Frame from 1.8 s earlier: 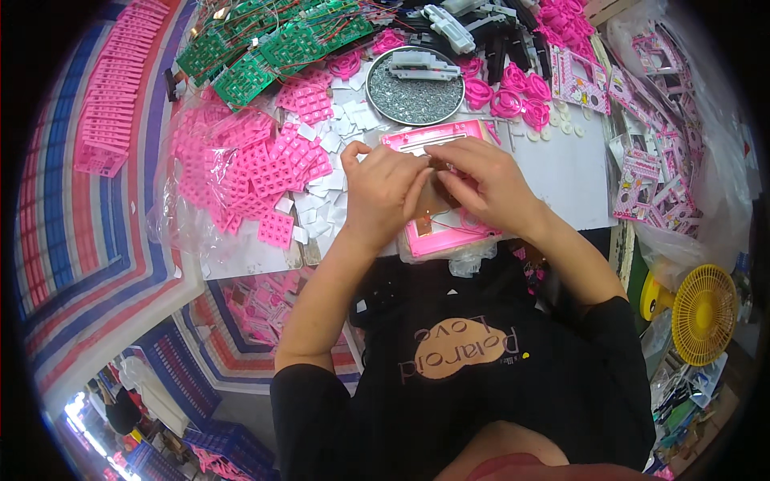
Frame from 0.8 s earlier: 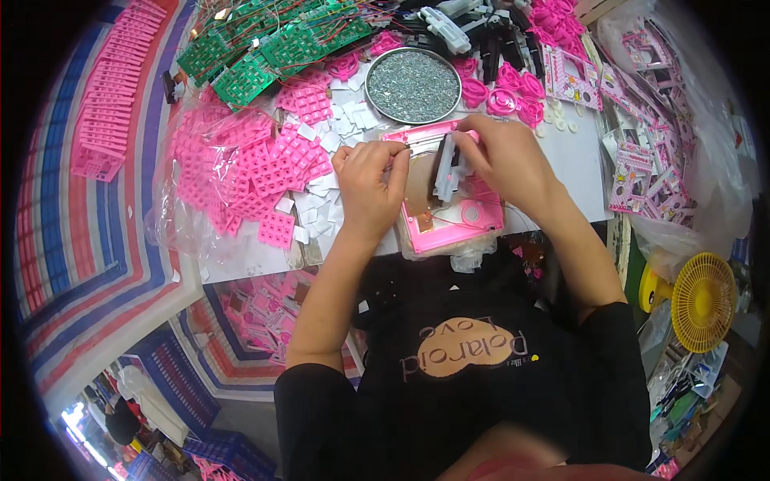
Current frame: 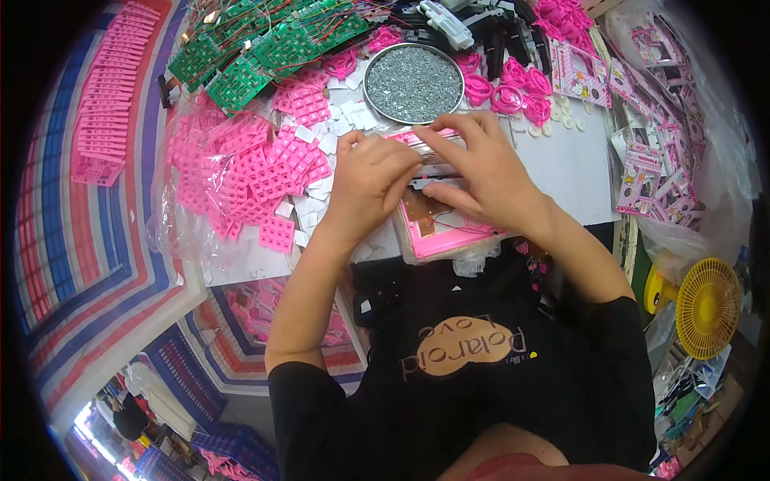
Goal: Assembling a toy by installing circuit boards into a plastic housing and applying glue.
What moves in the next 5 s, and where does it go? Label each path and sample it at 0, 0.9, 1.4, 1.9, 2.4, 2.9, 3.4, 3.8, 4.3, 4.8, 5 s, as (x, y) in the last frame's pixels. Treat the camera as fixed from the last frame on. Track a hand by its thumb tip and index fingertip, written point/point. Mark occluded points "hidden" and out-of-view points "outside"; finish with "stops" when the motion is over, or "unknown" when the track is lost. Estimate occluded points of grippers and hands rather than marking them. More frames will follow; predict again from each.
pink toy housing with circuit board: (448, 202) (452, 201) (445, 199) (444, 197) (447, 189) (447, 189) (442, 192) stops
grey and black roller mechanism: (436, 176) (443, 174) (428, 183) (423, 179) (436, 152) (441, 171) (442, 190) (442, 189) (449, 187) stops
grey electric screwdriver: hidden hidden hidden hidden (519, 14) (598, 40) (591, 156) (585, 185) (577, 212) (567, 229) (551, 218)
left hand: (412, 164)/(415, 157) (424, 170)/(418, 164) (428, 164)/(420, 157) (424, 158)/(418, 157) (411, 100)/(399, 90) (423, 192)/(417, 160) (431, 212)/(419, 174) (434, 213)/(418, 176) (437, 212)/(422, 175) stops
right hand: (436, 187)/(427, 133) (454, 184)/(446, 155) (455, 192)/(448, 171) (461, 191)/(454, 170) outside (541, 36)/outside (480, 173)/(475, 133) (473, 196)/(469, 161) (466, 215)/(466, 177) (452, 223)/(456, 191) (435, 217)/(445, 180)

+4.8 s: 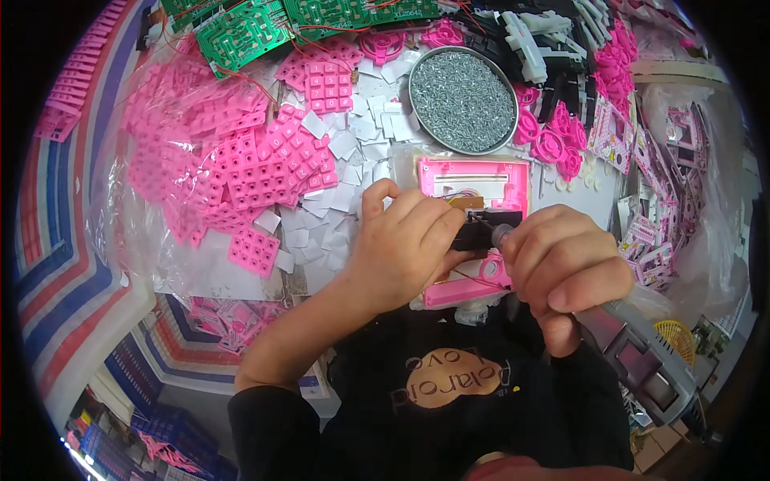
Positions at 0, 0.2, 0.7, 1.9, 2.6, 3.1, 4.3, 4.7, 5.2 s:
pink toy housing with circuit board: (472, 231) (468, 231) (474, 231) (473, 241) (472, 233) (472, 233) (485, 244) (476, 241) (440, 252)
grey and black roller mechanism: (481, 230) (476, 229) (482, 233) (474, 183) (509, 189) (509, 189) (509, 189) (512, 187) (443, 227)
grey electric screwdriver: (623, 346) (616, 335) (692, 111) (692, 111) hidden hidden (717, 273) (688, 206) (724, 152)
left hand: (457, 257)/(462, 215) (458, 255)/(464, 215) (457, 255)/(465, 216) (440, 225)/(451, 174) (450, 152)/(444, 132) (462, 100)/(450, 98) (504, 206)/(506, 199) (488, 199)/(492, 187) (414, 245)/(430, 210)
right hand: (541, 333)/(556, 300) (533, 331)/(549, 286) (495, 256)/(501, 204) (496, 196)/(495, 163) (613, 146)/(632, 115) unknown

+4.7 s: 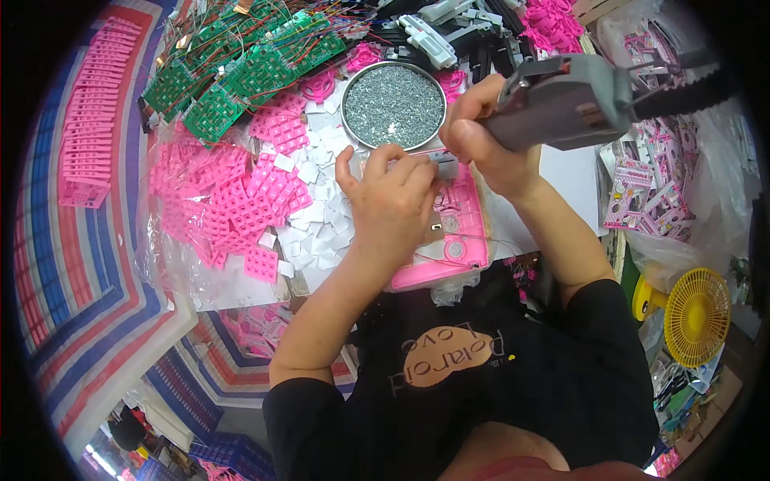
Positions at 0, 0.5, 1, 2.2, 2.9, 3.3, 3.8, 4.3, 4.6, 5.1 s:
pink toy housing with circuit board: (443, 224) (397, 237) hidden hidden hidden hidden hidden hidden hidden hidden
grey and black roller mechanism: (440, 166) (362, 212) hidden hidden hidden hidden hidden hidden hidden hidden
grey electric screwdriver: (559, 106) (598, 23) stops
pink round knob: hidden hidden (525, 74) (498, 107) (452, 224) (447, 217) (451, 222) stops
pink plastic panel with cutouts: hidden hidden hidden hidden (81, 210) (81, 210) (65, 212) (78, 211) (85, 258) (321, 164)
left hand: (437, 183)/(433, 172) (361, 233)/(357, 203) (359, 296)/(353, 283) (431, 186)/(429, 161) (443, 248)/(431, 222) (447, 261)/(448, 238) (94, 183)/(97, 186) (87, 206)/(86, 211) (56, 229)/(55, 237) (229, 203)/(207, 157)
right hand: (451, 127)/(463, 116) (529, 78)/(519, 42) (536, 91)/(535, 82) (491, 103)/(504, 87) (466, 218)/(471, 211) (458, 206)/(465, 202) (497, 211)/(491, 192) (512, 219)/(515, 208) (583, 164)/(583, 155) (575, 97)/(569, 60)

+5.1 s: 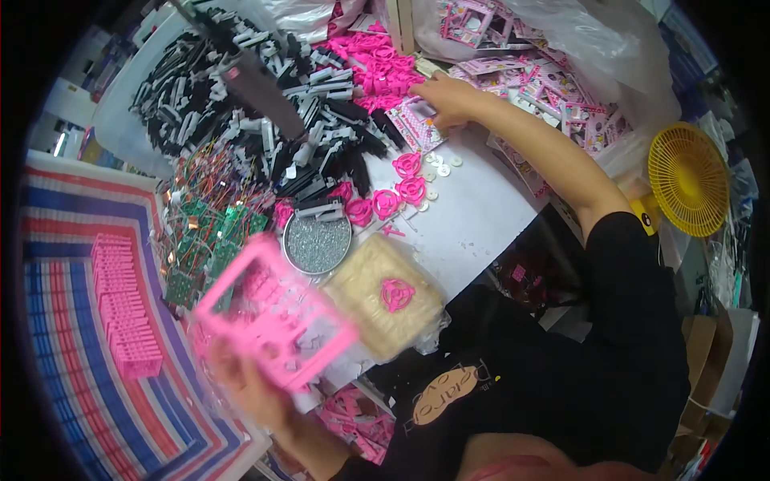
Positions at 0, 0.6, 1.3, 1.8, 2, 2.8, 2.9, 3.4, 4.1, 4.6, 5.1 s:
pink plastic panel with cutouts: (274, 313) (375, 298) (349, 301) (345, 329) (350, 325) (353, 320) (352, 321) (356, 323) (353, 319) (323, 317) (299, 322)
Hello Kitty printed card: (419, 123) (415, 326) (333, 372) (341, 326) (350, 318) (367, 326) (367, 327) (371, 331) (365, 325) (334, 325) (317, 325)
left hand: (242, 354)/(218, 334) (325, 306)/(364, 270) (296, 377)/(292, 353) (298, 332)/(310, 317) (311, 333)/(326, 320) (380, 333)/(305, 317) (379, 333)/(305, 319) (382, 341)/(307, 328) (383, 328)/(313, 318) (293, 335)/(296, 324) (266, 356)/(276, 329)
right hand: (439, 119)/(413, 96) (381, 305)/(355, 309) (361, 274)/(371, 286) (421, 249)/(343, 274) (393, 323)/(360, 282) (368, 267)/(358, 299) (369, 264)/(354, 299) (366, 265)/(361, 305) (354, 271)/(337, 299) (392, 327)/(380, 322) (379, 323)/(371, 314)

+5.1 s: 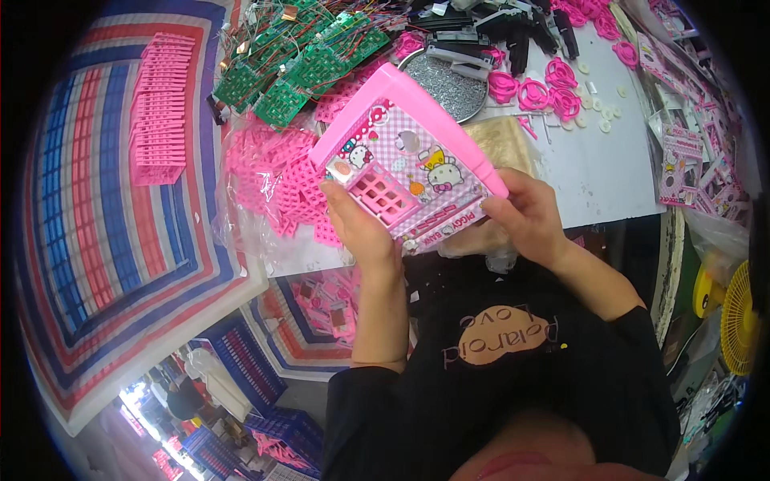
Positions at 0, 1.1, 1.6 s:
pink plastic panel with cutouts: (407, 160) (422, 181) (419, 169)
Hello Kitty printed card: (404, 176) (410, 203) (411, 189)
left hand: (321, 184)/(346, 158) (357, 184)/(378, 160) (338, 189)/(368, 173)
right hand: (483, 212)/(476, 196) (472, 248)/(472, 226) (480, 224)/(469, 210)

